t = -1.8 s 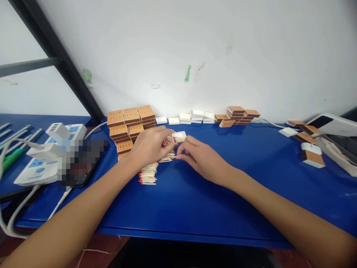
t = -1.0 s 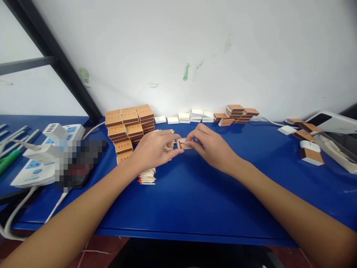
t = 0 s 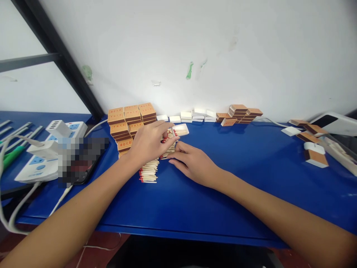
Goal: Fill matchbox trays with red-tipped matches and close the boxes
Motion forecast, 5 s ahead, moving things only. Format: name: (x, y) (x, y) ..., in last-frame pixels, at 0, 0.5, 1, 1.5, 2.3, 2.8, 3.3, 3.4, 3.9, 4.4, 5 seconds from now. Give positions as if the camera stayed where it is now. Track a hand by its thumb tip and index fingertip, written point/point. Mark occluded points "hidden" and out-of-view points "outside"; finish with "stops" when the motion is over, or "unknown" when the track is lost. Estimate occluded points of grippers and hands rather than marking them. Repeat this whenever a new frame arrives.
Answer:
white matchbox tray: (181, 130) (181, 131) (180, 130) (180, 131) (181, 133) (182, 137) (188, 143) (188, 143) (183, 133) (180, 129) (181, 129)
small bunch of red-tipped matches: hidden hidden (170, 160) (169, 160) (173, 164) (189, 146) (188, 143) (188, 144) hidden hidden hidden
red-tipped match: hidden hidden hidden hidden (188, 168) (188, 168) (188, 168) (188, 168) (188, 168) (169, 162) (167, 160)
left hand: (179, 137)/(174, 128) (178, 137)/(175, 129) (177, 136)/(174, 126) (176, 137)/(173, 128) (176, 139)/(174, 130) (178, 143)/(176, 132) (185, 150)/(185, 139) (184, 149)/(185, 140) (182, 140)/(177, 131) (177, 135)/(173, 127) (177, 136)/(173, 128)
right hand: (172, 161)/(167, 160) (172, 160)/(170, 160) (171, 160)/(169, 159) (173, 160)/(174, 161) (178, 162)/(182, 164) (193, 145)/(196, 145) (193, 141)/(193, 142) (193, 142)/(193, 143) (193, 144)/(191, 145) (175, 161)/(176, 163) (173, 159)/(173, 159)

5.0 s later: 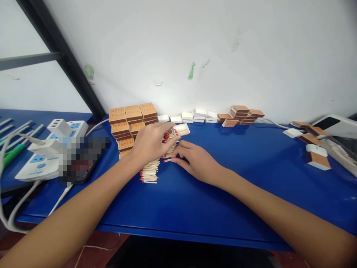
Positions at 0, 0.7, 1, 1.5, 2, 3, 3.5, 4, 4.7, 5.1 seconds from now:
white matchbox tray: (182, 130) (187, 140) (181, 131) (180, 130) (181, 131) (181, 130) (181, 130) (180, 130) (183, 135) (180, 129)
red-tipped match: (168, 160) (187, 139) hidden hidden hidden hidden hidden hidden hidden hidden
small bunch of red-tipped matches: hidden hidden hidden hidden (170, 161) (168, 159) (167, 161) (168, 163) (184, 138) hidden
left hand: (178, 136)/(175, 128) (184, 145)/(183, 135) (177, 137)/(174, 130) (177, 137)/(174, 129) (177, 138)/(174, 130) (178, 135)/(173, 131) (178, 136)/(174, 130) (177, 137)/(174, 131) (181, 141)/(179, 132) (177, 135)/(174, 129)
right hand: (174, 159)/(174, 160) (193, 137)/(192, 137) (181, 152)/(179, 152) (175, 158)/(174, 158) (175, 159)/(175, 161) (177, 157)/(176, 160) (174, 158)/(175, 161) (171, 162)/(174, 163) (191, 138)/(189, 139) (172, 161)/(168, 159)

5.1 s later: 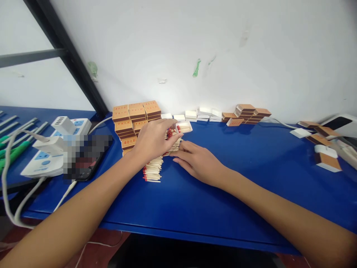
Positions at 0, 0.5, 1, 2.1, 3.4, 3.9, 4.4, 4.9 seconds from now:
white matchbox tray: (184, 127) (184, 127) (185, 133) (184, 127) (192, 140) (192, 140) (186, 129) (185, 128)
small bunch of red-tipped matches: hidden (170, 159) (187, 141) hidden hidden hidden hidden hidden
left hand: (181, 133)/(177, 127) (181, 134)/(177, 127) (182, 139)/(180, 130) (181, 133)/(177, 128) (188, 145)/(188, 136) (189, 145)/(189, 138) (183, 135)/(180, 128) (181, 134)/(178, 129)
right hand: (175, 160)/(171, 157) (176, 158)/(175, 159) (192, 141)/(192, 142) (179, 157)/(175, 155) (197, 136)/(197, 138) (198, 137)/(197, 140) (185, 151)/(183, 151) (182, 155)/(184, 157)

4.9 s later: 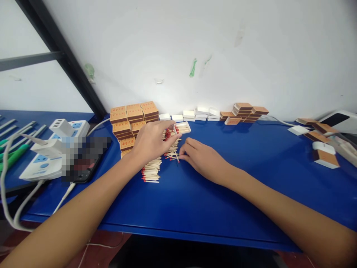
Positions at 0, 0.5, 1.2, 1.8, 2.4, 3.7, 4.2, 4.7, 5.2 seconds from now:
white matchbox tray: (183, 128) (187, 137) (182, 129) (183, 130) (183, 129) (182, 129) (184, 135) (184, 132) (182, 130)
small bunch of red-tipped matches: (173, 158) (188, 138) hidden hidden hidden hidden hidden hidden hidden
red-tipped match: (177, 158) (177, 158) (178, 159) (170, 161) (172, 159) (174, 161) (184, 146) hidden hidden
left hand: (179, 134)/(176, 129) (184, 143)/(182, 133) (180, 135)/(177, 130) (181, 136)/(177, 131) (181, 136)/(177, 129) (181, 135)/(176, 131) (181, 141)/(180, 132) (182, 139)/(179, 131) (179, 136)/(176, 129)
right hand: (181, 155)/(183, 157) (196, 137)/(198, 138) (183, 157)/(182, 159) (175, 156)/(176, 158) (176, 154)/(178, 159) (181, 161)/(182, 161) (192, 145)/(192, 147) (194, 138)/(193, 139) (179, 156)/(178, 156)

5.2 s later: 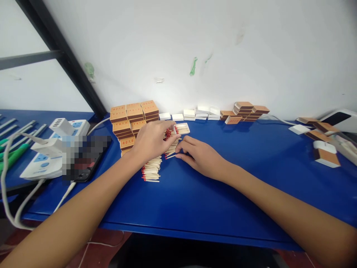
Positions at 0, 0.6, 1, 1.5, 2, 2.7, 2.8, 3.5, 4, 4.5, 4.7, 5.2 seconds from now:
white matchbox tray: (182, 129) (183, 129) (187, 135) (190, 139) (181, 126) (182, 127) (183, 127) (187, 135) (181, 125) (181, 126) (181, 126) (185, 133)
small bunch of red-tipped matches: (171, 156) (171, 158) (188, 134) (190, 138) hidden hidden hidden hidden hidden hidden hidden hidden
small bunch of red-tipped matches: hidden hidden hidden hidden hidden (170, 155) (170, 155) (187, 136) hidden hidden hidden hidden
small bunch of red-tipped matches: hidden hidden hidden hidden hidden hidden hidden hidden hidden (170, 152) (170, 155) (187, 135)
left hand: (179, 135)/(176, 128) (179, 135)/(176, 128) (184, 141)/(183, 132) (187, 145)/(187, 134) (179, 132)/(176, 125) (180, 133)/(176, 127) (181, 134)/(176, 127) (185, 141)/(183, 131) (179, 132)/(175, 126) (179, 132)/(175, 127) (179, 132)/(176, 128) (182, 140)/(180, 132)
right hand: (179, 155)/(178, 155) (178, 154)/(179, 157) (197, 132)/(196, 134) (196, 136)/(195, 138) (179, 155)/(175, 154) (177, 154)/(176, 155) (177, 153)/(176, 154) (195, 135)/(194, 137) (182, 150)/(178, 150) (178, 153)/(174, 153) (178, 153)/(177, 155) (195, 135)/(194, 136)

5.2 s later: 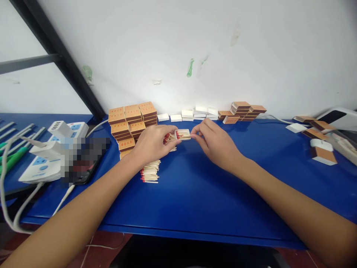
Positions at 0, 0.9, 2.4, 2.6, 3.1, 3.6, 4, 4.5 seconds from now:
white matchbox tray: (183, 134) (179, 127) (186, 140) (188, 141) (188, 141) (180, 128) stops
left hand: (180, 141)/(179, 133) (177, 133)/(174, 128) (183, 144)/(183, 136) (185, 146)/(184, 137) (186, 146)/(186, 136) (178, 134)/(174, 128) stops
right hand: (193, 136)/(192, 137) (177, 154)/(176, 153) (196, 137)/(195, 140) (194, 138)/(195, 139) (195, 139)/(192, 139) (189, 147)/(180, 149) (189, 150)/(177, 155) (191, 151)/(191, 151)

